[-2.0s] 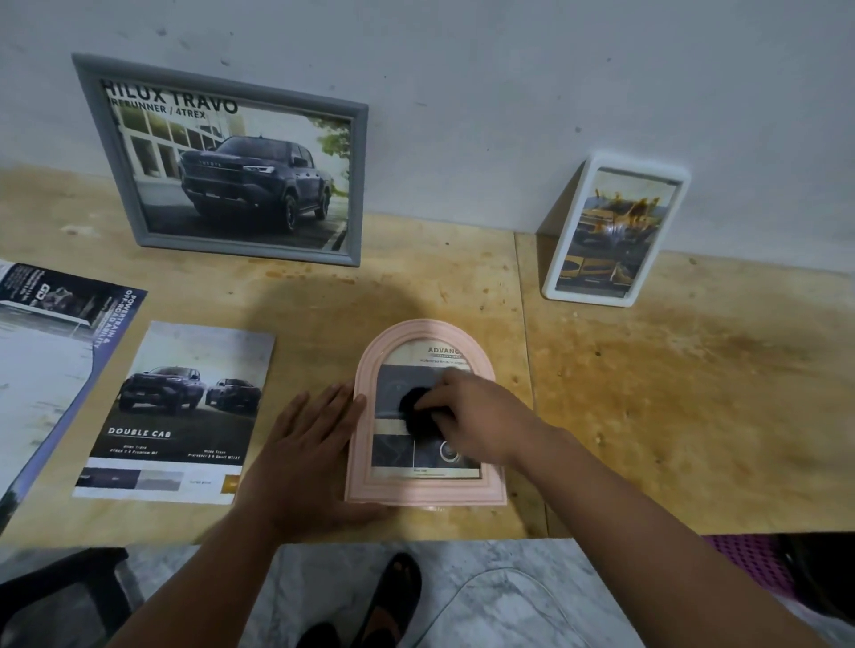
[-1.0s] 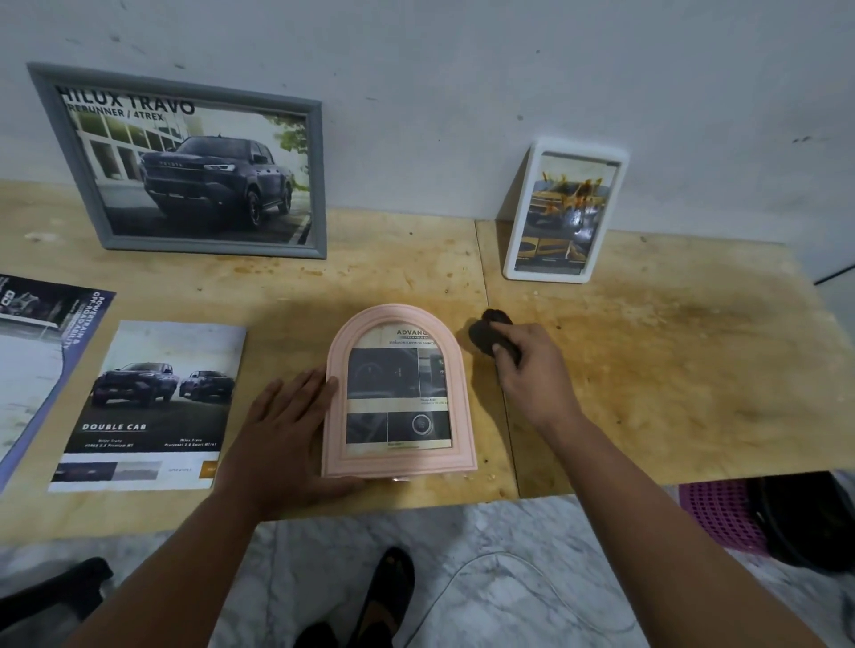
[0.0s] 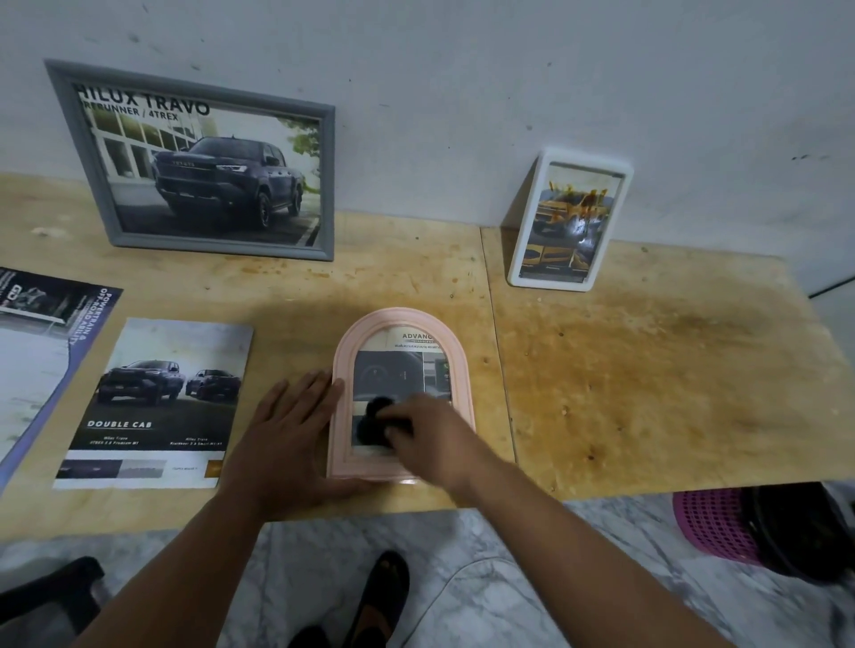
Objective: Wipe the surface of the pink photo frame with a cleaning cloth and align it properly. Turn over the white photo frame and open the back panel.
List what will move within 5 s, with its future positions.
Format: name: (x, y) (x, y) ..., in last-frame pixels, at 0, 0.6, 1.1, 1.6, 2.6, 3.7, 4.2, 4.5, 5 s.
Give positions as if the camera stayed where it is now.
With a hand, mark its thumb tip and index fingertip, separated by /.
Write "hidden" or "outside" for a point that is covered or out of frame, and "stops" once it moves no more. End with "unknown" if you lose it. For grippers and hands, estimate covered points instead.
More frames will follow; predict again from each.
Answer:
pink arched photo frame: (401, 395) (401, 395) (401, 395) (406, 396) (398, 333) (427, 191) stops
black cleaning cloth: (379, 422) (413, 377) (425, 437) (517, 412) stops
white photo frame: (570, 220) (570, 220) (570, 220) (570, 220) (570, 220) (570, 220) (570, 220) (574, 217) (575, 244)
left hand: (368, 480)/(338, 382) (366, 480)/(336, 380) (366, 480)/(337, 380) (388, 438)/(337, 373) (339, 322)/(337, 322) (401, 206)/(357, 189) (465, 270)/(472, 263) (556, 233)/(538, 235) (542, 233)/(544, 238)
right hand: (394, 429)/(373, 419) (420, 396)/(411, 381) (431, 421)/(413, 415) (549, 400)/(555, 387) (461, 346)/(460, 328) (474, 237)/(485, 212) (556, 276)/(548, 275) (640, 236)/(636, 233) (629, 234)/(608, 240)

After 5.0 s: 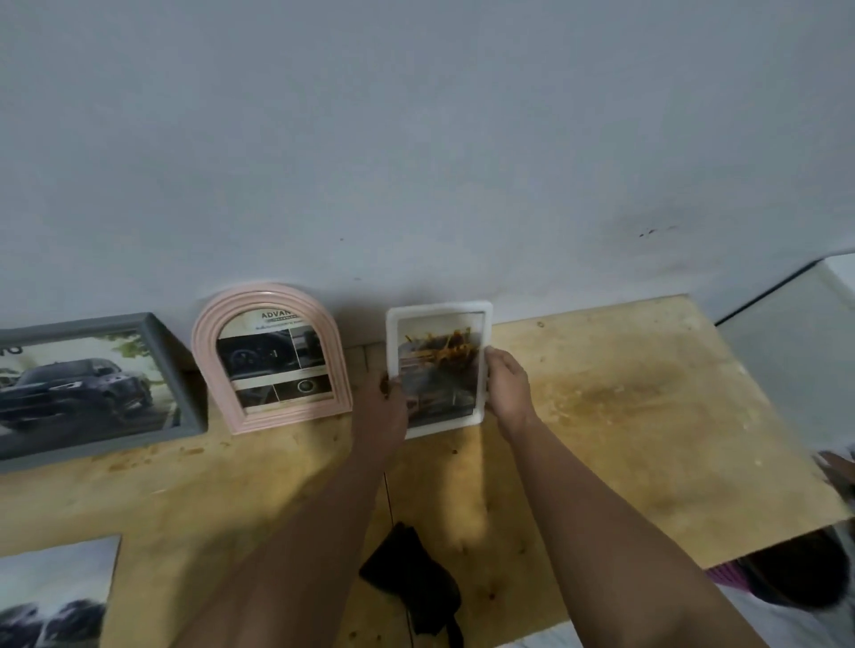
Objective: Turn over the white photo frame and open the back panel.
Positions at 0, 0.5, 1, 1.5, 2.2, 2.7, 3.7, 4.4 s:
white photo frame: (440, 369) (338, 493) (216, 634) (233, 612) (234, 602) stops
brown frame back panel: hidden hidden outside (224, 622) (228, 609) (228, 609) (228, 609) (237, 597)
left hand: (393, 377)/(401, 377) (268, 527)/(279, 508) outside outside/(233, 626) outside/(166, 593) outside/(163, 591) outside/(151, 586) outside/(158, 590)
right hand: (487, 352)/(472, 358) (402, 480)/(375, 488) (298, 587)/(314, 553) (317, 581)/(318, 545) (292, 553)/(316, 516) (291, 523)/(319, 531) (301, 513)/(317, 534) (304, 509)/(331, 544)

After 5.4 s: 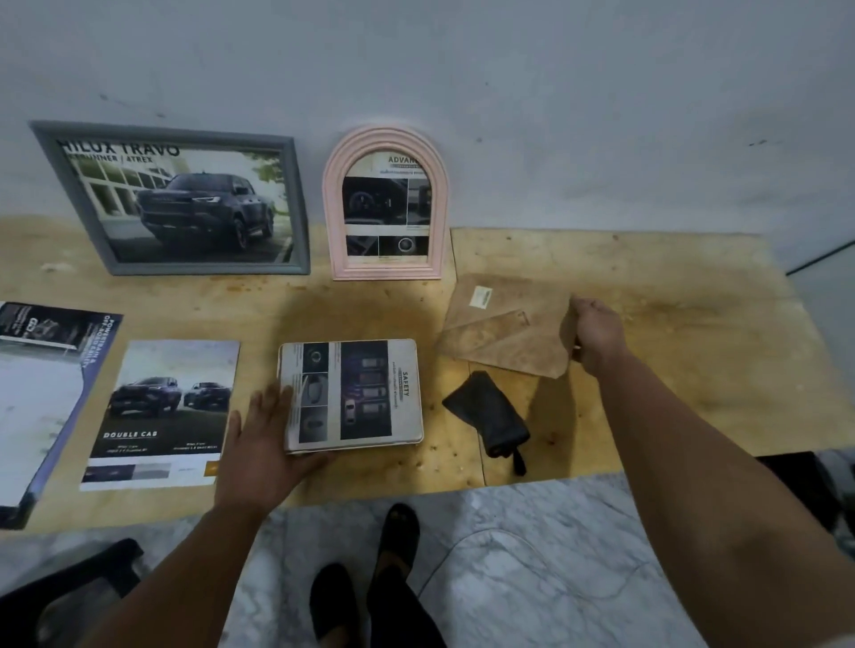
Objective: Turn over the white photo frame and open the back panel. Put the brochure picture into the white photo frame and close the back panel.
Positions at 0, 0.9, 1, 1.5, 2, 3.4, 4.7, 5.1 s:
"Safety" brochure picture: (351, 393) (351, 393) (351, 393) (349, 393) (347, 387) outside stops
"Double Cab" brochure picture: (163, 413) (163, 413) (163, 413) (163, 413) (163, 413) (163, 413) (337, 385) (355, 395)
left hand: (331, 448)/(284, 387) (329, 441)/(284, 389) (328, 442)/(283, 388) (327, 442)/(281, 385) (335, 425)/(277, 370) outside (263, 374)/(270, 358) (300, 383)/(283, 371)
right hand: (573, 300)/(565, 315) (386, 388)/(408, 341) (387, 391)/(409, 345) (387, 387)/(409, 350) (400, 373)/(397, 340) (18, 365)/(28, 344) (398, 374)/(398, 360) (410, 385)/(403, 367)

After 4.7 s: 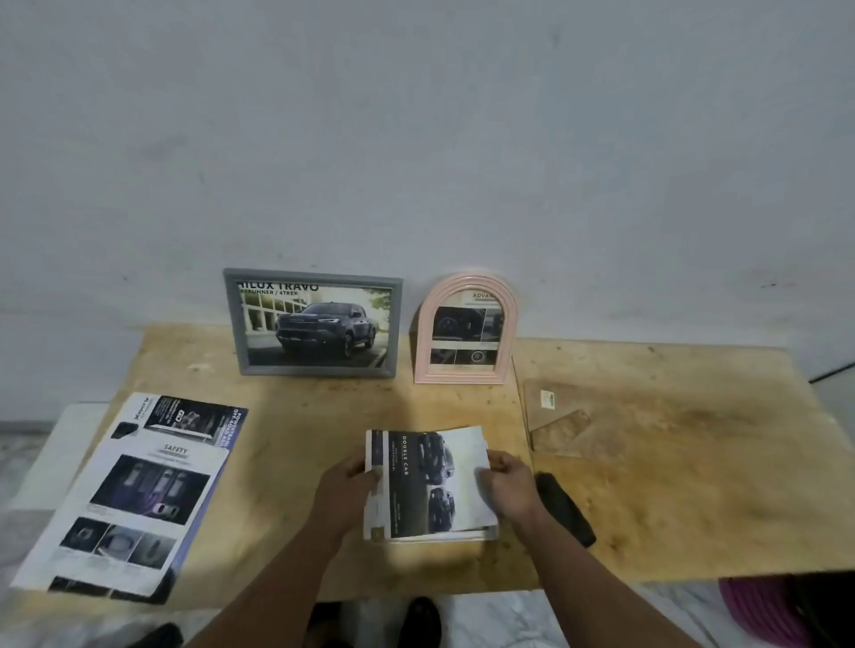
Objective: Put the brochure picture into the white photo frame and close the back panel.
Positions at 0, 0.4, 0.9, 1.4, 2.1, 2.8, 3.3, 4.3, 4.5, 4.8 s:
brown frame back panel: (574, 420) (574, 420) (574, 420) (574, 420) (574, 420) (571, 424) (570, 399) (430, 489) stops
left hand: (376, 472)/(385, 459) (397, 479)/(378, 465) (407, 500)/(389, 470) (409, 516)/(399, 482) (402, 498)/(387, 463) (406, 486)/(386, 459) (408, 486)/(389, 469) (386, 503)/(386, 506) (388, 505)/(383, 505) (415, 507)/(391, 469)
right hand: (480, 475)/(478, 461) (489, 485)/(481, 467) (479, 498)/(479, 469) (474, 515)/(471, 479) (553, 438)/(558, 425) (577, 428)/(630, 425) (636, 414)/(637, 394) (479, 504)/(487, 471) (478, 515)/(492, 473) (462, 502)/(483, 456)

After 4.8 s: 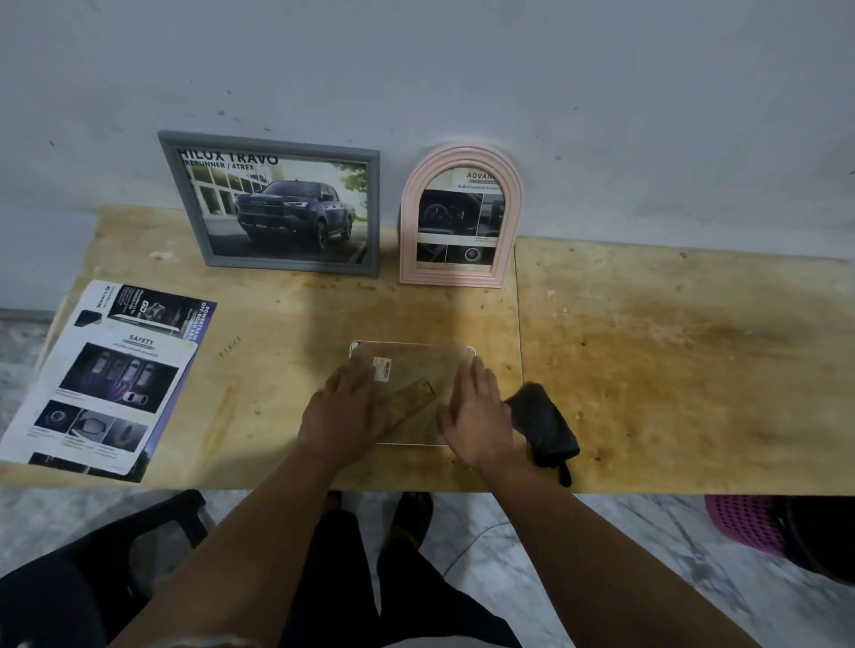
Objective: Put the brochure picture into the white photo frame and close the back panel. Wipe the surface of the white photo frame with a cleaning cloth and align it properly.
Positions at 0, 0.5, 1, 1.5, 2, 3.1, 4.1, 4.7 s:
black cleaning cloth: (542, 425) (542, 425) (542, 425) (542, 425) (542, 425) (542, 425) (538, 431) (506, 431)
white photo frame: (412, 394) (412, 394) (412, 394) (412, 394) (412, 394) (399, 393) stops
left hand: (388, 409)/(368, 371) (398, 416)/(381, 370) (386, 403)/(371, 351) (390, 413)/(382, 370) (385, 409)/(376, 369) (375, 460)/(375, 404) (361, 389)/(370, 403) (360, 417)/(352, 414)
right hand: (440, 408)/(468, 363) (429, 411)/(460, 368) (419, 410)/(462, 369) (414, 409)/(447, 356) (427, 411)/(449, 364) (449, 395)/(461, 384) (537, 439)/(545, 429) (498, 423)/(487, 427)

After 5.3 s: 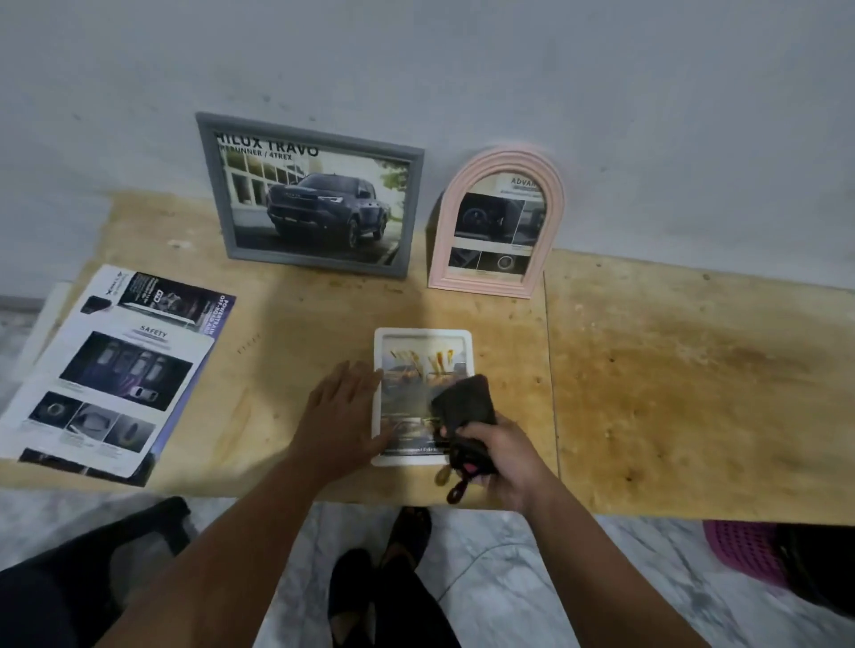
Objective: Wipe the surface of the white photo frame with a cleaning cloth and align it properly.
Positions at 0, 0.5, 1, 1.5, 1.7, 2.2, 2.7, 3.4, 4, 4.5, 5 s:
black cleaning cloth: (466, 418) (391, 352) (404, 357) (393, 409) (406, 358) (407, 401) (409, 385) (401, 416) (390, 435) (424, 379) (438, 351)
left hand: (398, 431)/(374, 371) (397, 469)/(369, 377) stops
right hand: (457, 426)/(451, 421) (396, 363)/(398, 344) (411, 358)/(404, 338) (403, 417)/(391, 402) (415, 359)/(411, 338) (421, 409)/(405, 386) (416, 409)/(403, 383) (415, 440)/(393, 420) (402, 450)/(381, 440) (436, 403)/(422, 379) (450, 367)/(439, 337)

